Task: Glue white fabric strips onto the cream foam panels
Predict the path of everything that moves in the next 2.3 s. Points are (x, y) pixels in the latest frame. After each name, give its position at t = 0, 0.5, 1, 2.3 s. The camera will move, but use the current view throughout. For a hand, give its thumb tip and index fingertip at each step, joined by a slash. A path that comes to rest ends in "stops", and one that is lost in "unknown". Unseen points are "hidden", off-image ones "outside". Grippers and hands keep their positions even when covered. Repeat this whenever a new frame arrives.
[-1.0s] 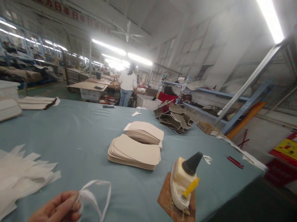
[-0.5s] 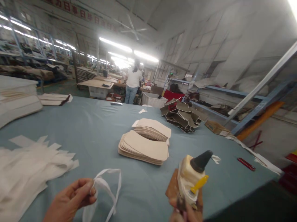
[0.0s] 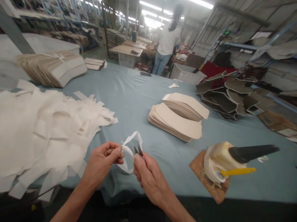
long white fabric strip: (130, 148) (136, 145) (137, 147) (136, 148)
small pink thread snips: (139, 153) (136, 154) (136, 155) (134, 157)
left hand: (125, 147)/(120, 152) (131, 148)/(126, 153) (132, 150)/(128, 155) (131, 153)/(128, 157)
right hand: (135, 154)/(137, 169) (132, 157)/(131, 168) stops

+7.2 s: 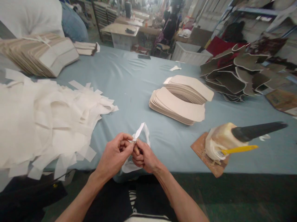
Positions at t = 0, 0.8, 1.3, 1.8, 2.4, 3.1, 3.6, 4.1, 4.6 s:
long white fabric strip: (138, 137) (136, 149) (135, 143) (134, 145) (135, 148) (136, 142) (136, 131) (126, 137) (127, 132)
small pink thread snips: hidden (141, 148) (141, 146) (141, 144) (146, 141) (151, 137) (150, 128) (178, 130) (150, 129)
left hand: (135, 142)/(133, 142) (137, 143)/(130, 149) (128, 135)/(126, 142) unknown
right hand: (138, 138)/(139, 154) (140, 140)/(144, 156) (140, 137)/(141, 151) (134, 142)/(133, 137) (138, 141)/(133, 141) (144, 137)/(144, 140) (142, 129)/(145, 131) (169, 125)/(168, 126) (140, 127)/(143, 134)

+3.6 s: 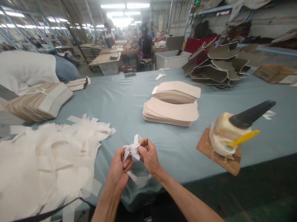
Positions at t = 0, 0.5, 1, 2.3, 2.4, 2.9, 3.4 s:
long white fabric strip: (133, 152) (124, 161) (124, 156) (118, 145) (113, 148) (102, 145) (97, 144)
small pink thread snips: (145, 144) (174, 138) (147, 144) (167, 146) (168, 154) (175, 148) (151, 156)
left hand: (128, 147)/(126, 153) (113, 146)/(112, 152) (107, 150)/(107, 152) unknown
right hand: (138, 148)/(142, 149) (163, 135)/(164, 136) (136, 146)/(142, 152) (159, 147)/(166, 151) (161, 158)/(168, 162) (161, 150)/(160, 149) (143, 164)/(153, 166)

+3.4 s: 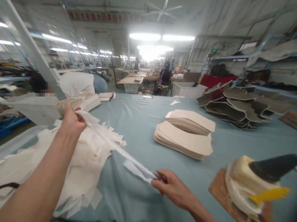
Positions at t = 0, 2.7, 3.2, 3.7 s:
long white fabric strip: (118, 150) (124, 115) (122, 112) (125, 112)
right hand: (152, 183)/(161, 189) (161, 104)/(162, 105) (154, 104)/(155, 107) (160, 97)/(159, 101)

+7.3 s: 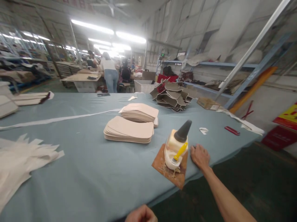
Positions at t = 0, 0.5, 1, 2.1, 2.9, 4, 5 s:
stack of cream foam panels: (129, 130) (129, 130) (128, 129) (111, 144) (120, 124) (124, 138) (124, 138)
cream foam panel with white strips: (142, 109) (142, 109) (142, 109) (142, 109) (142, 109) (142, 109) (137, 101)
right hand: (194, 147)/(196, 146) (173, 169)/(175, 159) (144, 128)/(150, 129) (134, 151)/(139, 138) (146, 134)/(147, 125) (144, 119)/(147, 113) (146, 105)/(146, 109)

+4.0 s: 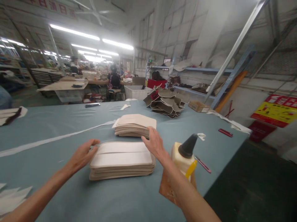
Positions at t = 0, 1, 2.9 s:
cream foam panel with white strips: (136, 120) (133, 113) (122, 147)
right hand: (145, 136)/(147, 128) (143, 117)/(144, 120) (131, 139)/(137, 140)

